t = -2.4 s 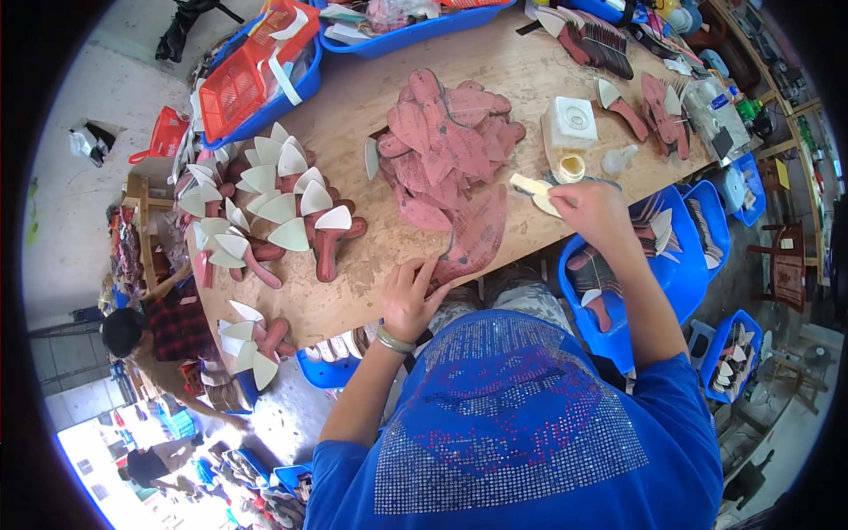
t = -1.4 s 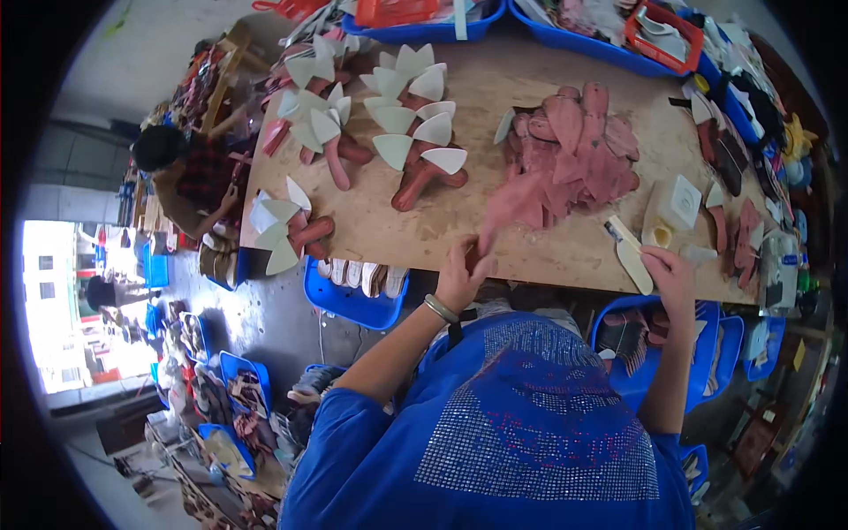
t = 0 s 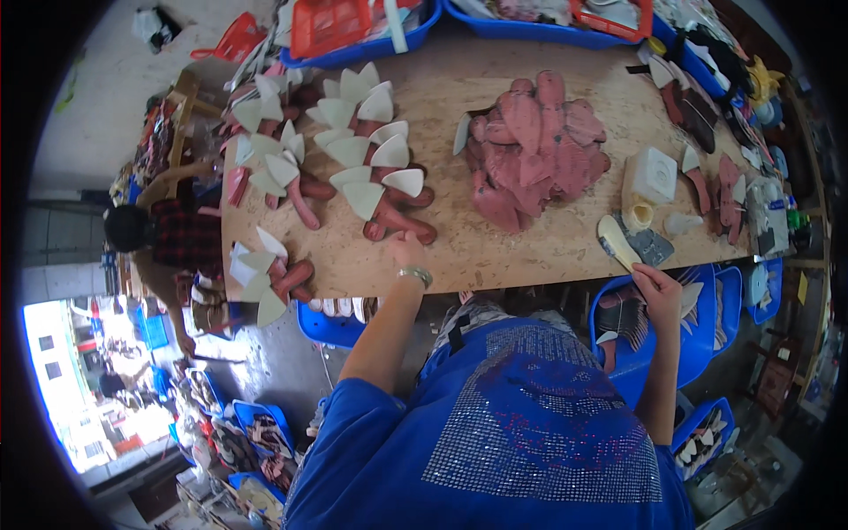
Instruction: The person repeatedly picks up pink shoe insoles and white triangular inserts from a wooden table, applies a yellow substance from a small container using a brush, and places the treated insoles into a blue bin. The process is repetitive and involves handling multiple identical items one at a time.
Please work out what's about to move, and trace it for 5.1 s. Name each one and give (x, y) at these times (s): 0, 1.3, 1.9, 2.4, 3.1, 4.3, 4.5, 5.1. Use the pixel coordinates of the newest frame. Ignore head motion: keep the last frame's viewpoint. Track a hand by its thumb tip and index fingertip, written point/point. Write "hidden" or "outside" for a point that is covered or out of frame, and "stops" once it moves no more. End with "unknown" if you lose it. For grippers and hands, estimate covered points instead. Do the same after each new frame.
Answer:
yellow glue brush: (620, 249) (643, 222) (643, 225) (646, 237) (643, 226) (643, 246) (638, 246) (633, 213)
pink insole with white toe: hidden (560, 123) (525, 75) (600, 234) (590, 248) (589, 231) (588, 224) (577, 243)
left hand: (413, 224)/(410, 226) (504, 145)/(539, 120) (509, 110)/(523, 118) (578, 223)/(592, 245) (563, 244)/(583, 260) (562, 271)/(556, 232) (563, 263)/(554, 227) (540, 279)/(540, 243)
right hand: (637, 275)/(637, 267) (649, 231)/(647, 230) (650, 242)/(650, 239) (656, 268)/(655, 258) (645, 255)/(646, 244) (647, 258)/(648, 261) (648, 272)/(646, 264) (650, 236)/(649, 227)

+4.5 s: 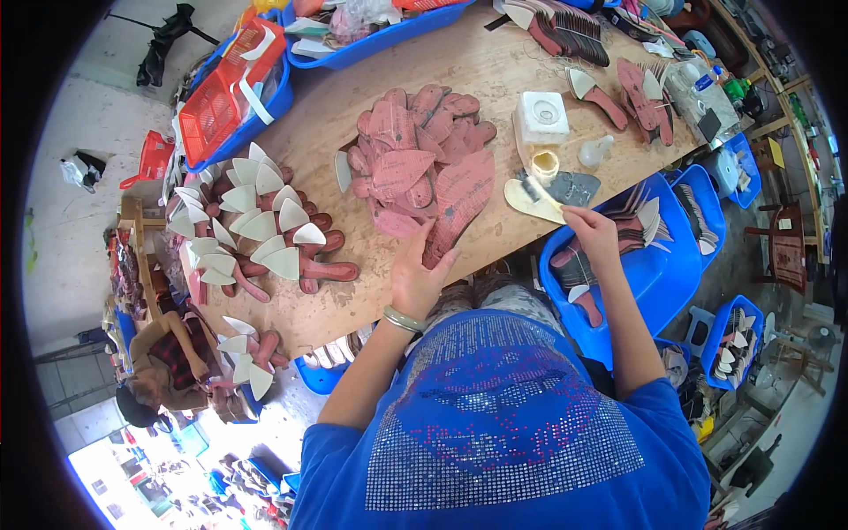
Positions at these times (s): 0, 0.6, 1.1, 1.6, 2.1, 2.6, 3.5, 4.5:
yellow glue brush: (546, 197) (510, 171) (455, 212) (459, 198) (477, 166) (433, 261) (489, 210) (580, 191)
pink insole with white toe: (456, 207) (448, 230) (444, 240) (445, 240) (423, 233) (417, 218) (338, 261) (320, 276)
left hand: (455, 253)/(431, 223) (435, 278)/(416, 246) (427, 282)/(410, 256) (426, 284)/(407, 256) (418, 287)/(392, 256) (422, 275)/(391, 247) (323, 278)/(322, 271) (385, 204)/(378, 176)
right hand: (567, 219)/(564, 211) (538, 185)/(536, 176) (498, 228)/(490, 216) (496, 220)/(490, 212) (511, 183)/(508, 172) (477, 277)/(469, 266) (520, 229)/(513, 214) (597, 218)/(597, 211)

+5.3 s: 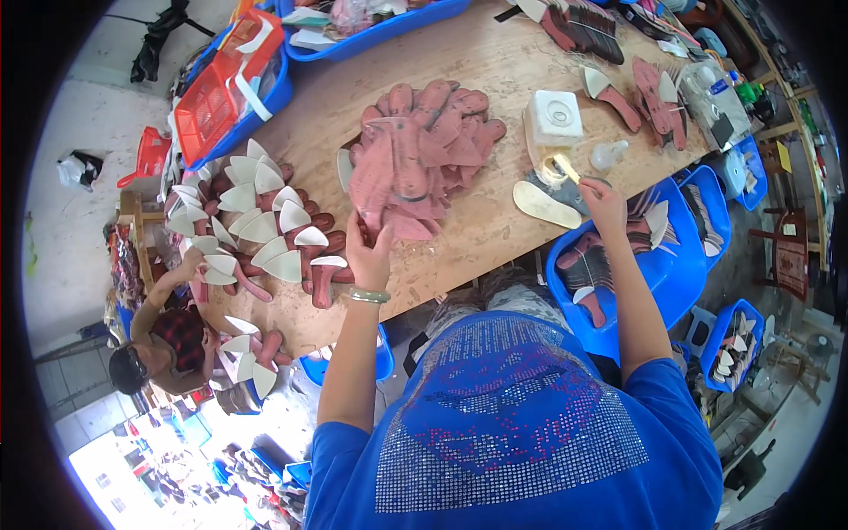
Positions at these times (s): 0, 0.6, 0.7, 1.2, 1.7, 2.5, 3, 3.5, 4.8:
yellow glue brush: (568, 170) (561, 167) (562, 167) (564, 200) (516, 174) (573, 182) (564, 168) (531, 214) (434, 251)
pink insole with white toe: (372, 188) (350, 261) (354, 251) (441, 247) (445, 255) (434, 240) (444, 240) (439, 230) (435, 271)
left hand: (392, 229)/(366, 213) (363, 262)/(363, 266) (375, 269)/(373, 263) (433, 249)/(456, 246) (450, 269)/(459, 257) (435, 283)/(397, 245) (444, 285)/(416, 254) (447, 271)/(414, 244) (429, 302)/(406, 278)
right hand: (583, 187)/(584, 182) (573, 175)/(575, 177) (573, 175)/(575, 175) (577, 215)/(577, 213) (538, 204)/(538, 195) (589, 199)/(591, 194) (574, 176)/(575, 174) (557, 235)/(553, 225) (476, 274)/(473, 259)

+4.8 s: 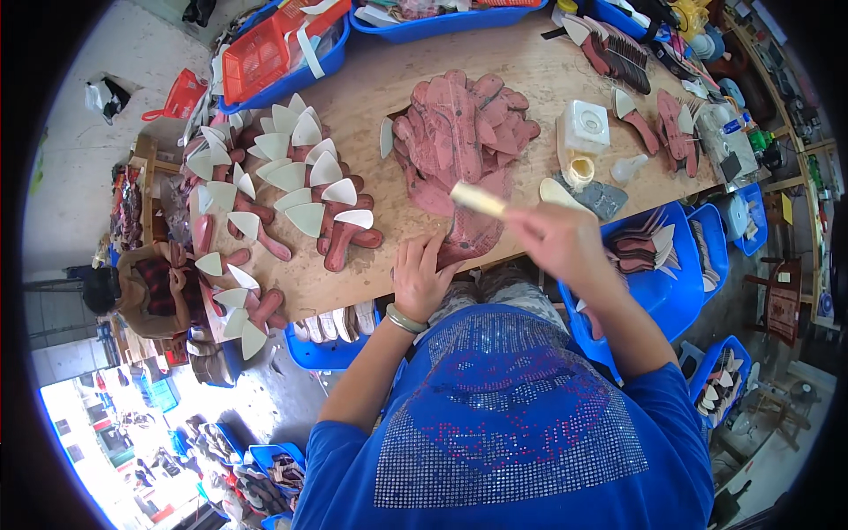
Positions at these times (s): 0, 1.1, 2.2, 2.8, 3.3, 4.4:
yellow glue brush: (482, 201) (529, 172) (586, 190) (600, 181) (585, 172) (588, 175)
pink insole with white toe: (473, 228) (372, 244) (344, 240) stops
pink insole with white toe: (462, 129) (462, 129) (462, 129) (459, 132) (432, 120) (431, 79)
left hand: (457, 264)/(442, 233) (385, 263)/(370, 254) (413, 219)/(401, 218) (457, 146)/(424, 127) (453, 150)/(422, 121) (427, 137)/(410, 95)
right hand: (518, 228)/(517, 215) (556, 186)/(555, 179) (606, 213)/(604, 207) (612, 199)/(614, 196) (595, 183)/(598, 185) (597, 186)/(598, 189)

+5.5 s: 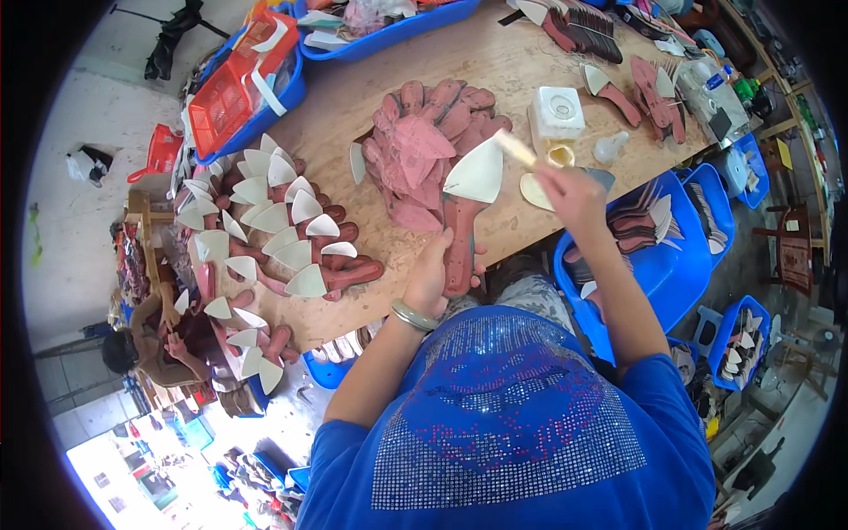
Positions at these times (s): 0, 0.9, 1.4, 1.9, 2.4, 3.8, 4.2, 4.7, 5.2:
yellow glue brush: (519, 151) (582, 161) (569, 161) (520, 205) (507, 168) (477, 190) (470, 199) (480, 191) (482, 198)
pink insole with white toe: (464, 212) (451, 213) (466, 214) (463, 207) (466, 225) (437, 242) (430, 247) (374, 261) (359, 277)
left hand: (446, 229)/(470, 235) (453, 246)/(443, 223) (461, 265)/(435, 227) (460, 257)/(433, 225) (449, 274)/(433, 240) (432, 294)/(405, 267) (432, 295)/(403, 267) (387, 304)/(370, 292) (352, 299)/(350, 289)
right hand: (539, 179)/(539, 170) (595, 173)/(596, 172) (582, 171)/(583, 171) (552, 222)/(549, 213) (533, 190)/(531, 180) (507, 201)/(506, 192) (502, 201)/(502, 190) (514, 199)/(510, 192) (512, 206)/(509, 198)

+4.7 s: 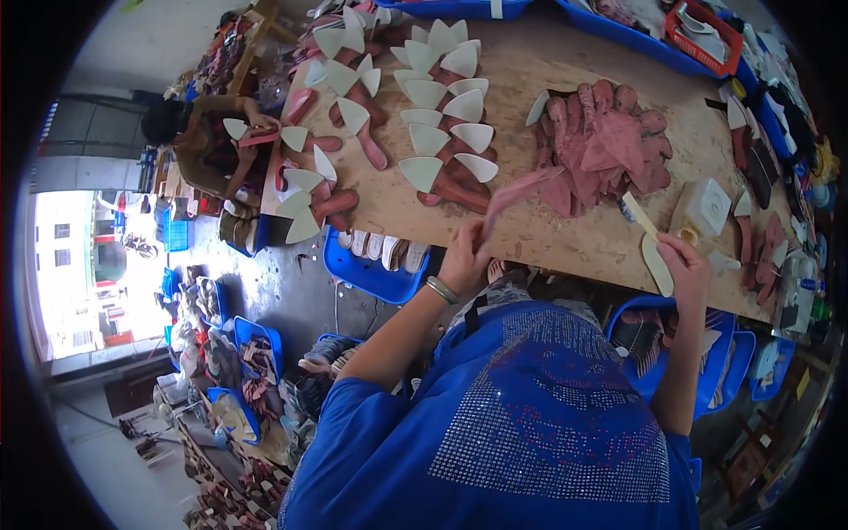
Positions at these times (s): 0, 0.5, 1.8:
yellow glue brush: (641, 219) (631, 222) (676, 243)
pink insole with white toe: (506, 199) (459, 200) (481, 186)
left hand: (488, 244)/(480, 222) (438, 213)/(441, 204) (533, 115)/(545, 95)
right hand: (662, 246)/(660, 239) (650, 249)/(649, 241) (686, 272)/(686, 263)

